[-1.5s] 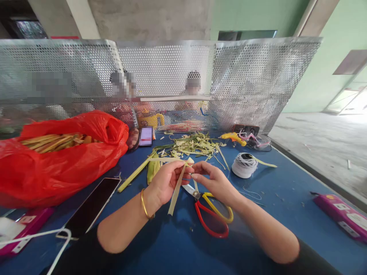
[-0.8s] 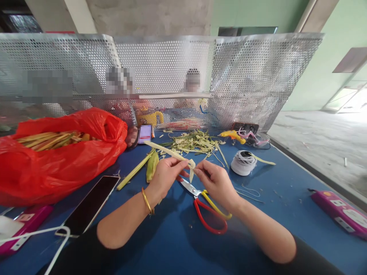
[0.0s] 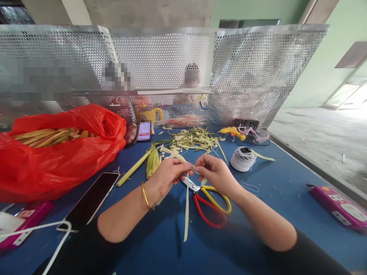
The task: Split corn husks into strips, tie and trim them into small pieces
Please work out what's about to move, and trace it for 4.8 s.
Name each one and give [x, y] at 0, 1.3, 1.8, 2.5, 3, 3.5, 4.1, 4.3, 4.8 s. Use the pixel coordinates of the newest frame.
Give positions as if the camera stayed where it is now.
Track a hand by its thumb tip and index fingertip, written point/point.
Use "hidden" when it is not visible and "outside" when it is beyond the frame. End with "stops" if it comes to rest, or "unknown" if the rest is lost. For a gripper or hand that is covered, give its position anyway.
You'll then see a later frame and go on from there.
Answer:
pale green corn husk strip piece: [189, 169] [191, 165] [189, 164] [188, 165] [197, 186] [185, 166] [181, 163] [185, 167] [188, 165]
left hand: [194, 165]/[190, 170] [196, 168]/[195, 167] [192, 164]/[194, 162] [192, 161]/[191, 163] [206, 183]/[204, 193] [189, 163]/[192, 164] [184, 157]/[189, 158] [189, 161]/[195, 162] [188, 157]/[192, 161]
right hand: [193, 168]/[196, 170] [185, 183]/[187, 187] [187, 181]/[184, 180] [194, 162]/[193, 159] [197, 160]/[196, 171] [195, 175]/[191, 178] [185, 187]/[176, 186] [189, 184]/[181, 186] [197, 161]/[200, 167]

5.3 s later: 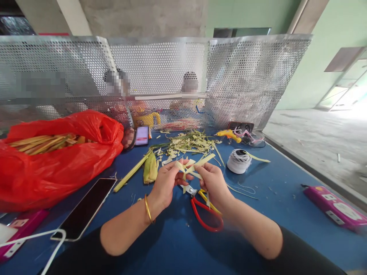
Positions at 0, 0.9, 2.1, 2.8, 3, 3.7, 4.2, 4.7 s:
pale green corn husk strip piece: [186, 169] [180, 166] [182, 169] [187, 172] [190, 170] [179, 162] [184, 164] [183, 163]
left hand: [185, 162]/[189, 164] [181, 161]/[185, 163] [187, 163]/[186, 166] [194, 168]/[188, 173] [189, 168]/[191, 170] [188, 163]/[183, 162] [193, 169]/[191, 168] [189, 166]/[188, 165]
right hand: [193, 165]/[194, 170] [186, 178]/[177, 175] [192, 174]/[186, 177] [191, 169]/[196, 175] [193, 165]/[199, 174] [194, 172]/[186, 171] [199, 160]/[201, 172] [197, 167]/[202, 177]

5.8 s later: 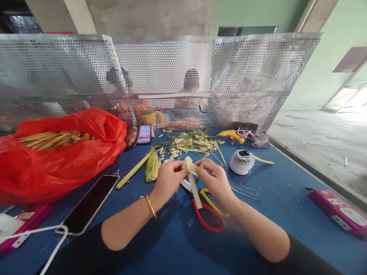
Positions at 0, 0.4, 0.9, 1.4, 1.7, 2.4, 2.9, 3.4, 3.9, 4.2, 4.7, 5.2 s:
pale green corn husk strip piece: [189, 165] [189, 164] [189, 166] [192, 169] [193, 170] [203, 186] [206, 197] [203, 190] [188, 171] [188, 170] [187, 166] [183, 168]
left hand: [195, 168]/[194, 166] [193, 168]/[193, 167] [195, 170]/[195, 168] [195, 172]/[196, 175] [195, 175]/[195, 183] [203, 190]/[204, 197] [206, 206]/[202, 213] [212, 199]/[207, 205] [196, 171]/[193, 176] [196, 171]/[194, 175] [198, 171]/[192, 174] [192, 162]/[188, 168]
right hand: [198, 170]/[201, 179] [196, 167]/[196, 170] [195, 167]/[193, 170] [195, 168]/[196, 175] [199, 166]/[194, 159] [198, 162]/[205, 171] [205, 155]/[206, 162] [200, 158]/[200, 163] [193, 170]/[195, 177] [199, 162]/[195, 162] [184, 187]/[182, 187] [178, 207]/[181, 210]

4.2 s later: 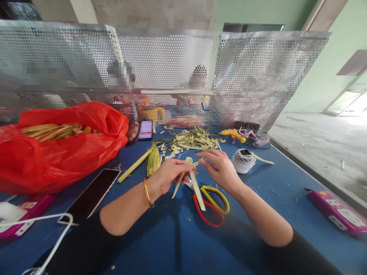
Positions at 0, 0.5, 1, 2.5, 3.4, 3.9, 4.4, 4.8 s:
pale green corn husk strip piece: [190, 166] [189, 163] [185, 164] [194, 167] [198, 176] [195, 175] [189, 157] [192, 160]
left hand: [198, 167]/[196, 171] [200, 167]/[194, 170] [194, 159]/[190, 164] [199, 163]/[199, 170] [206, 173]/[204, 182] [201, 171]/[199, 177] [194, 161]/[195, 158] [199, 165]/[198, 163]
right hand: [201, 159]/[197, 159] [185, 182]/[183, 182] [180, 202]/[183, 205] [200, 155]/[200, 166] [198, 159]/[197, 171] [199, 166]/[201, 173] [193, 170]/[193, 177] [187, 172]/[189, 181]

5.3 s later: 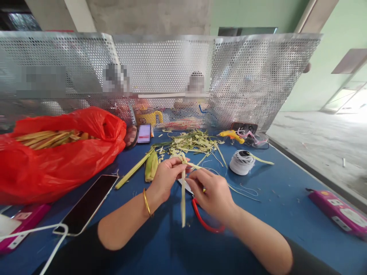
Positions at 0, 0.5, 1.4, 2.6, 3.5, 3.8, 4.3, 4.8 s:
pale green corn husk strip piece: [184, 163] [187, 163] [190, 165] [190, 171] [191, 170] [187, 168] [188, 165] [185, 162]
left hand: [192, 165]/[191, 162] [195, 166]/[191, 168] [187, 158]/[190, 166] [196, 168]/[193, 175] [190, 167]/[191, 173] [190, 167]/[194, 166] [191, 165]/[194, 164] [193, 166]/[193, 162]
right hand: [190, 177]/[190, 183] [191, 175]/[194, 185] [199, 162]/[197, 164] [194, 166]/[194, 175] [200, 169]/[198, 174] [195, 174]/[193, 178] [196, 171]/[191, 172] [184, 186]/[181, 188]

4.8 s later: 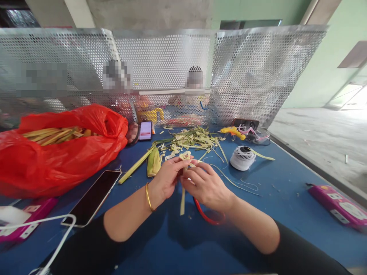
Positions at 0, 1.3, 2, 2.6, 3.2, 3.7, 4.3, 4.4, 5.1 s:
pale green corn husk strip piece: [186, 157] [192, 162] [185, 158] [195, 163] [189, 160] [191, 161] stops
left hand: [194, 162]/[194, 158] [201, 166]/[198, 163] [191, 159]/[188, 156] [199, 167]/[199, 166] [193, 160]/[189, 161] [196, 161]/[193, 162] [194, 161]/[193, 161] [195, 163]/[194, 162] [194, 167]/[194, 172]
right hand: [185, 181]/[182, 182] [195, 159]/[196, 164] [191, 171]/[184, 167] [199, 161]/[203, 168] [202, 165]/[198, 162] [202, 163]/[200, 167] [199, 166]/[205, 177] [199, 166]/[204, 177] [198, 167]/[201, 179]

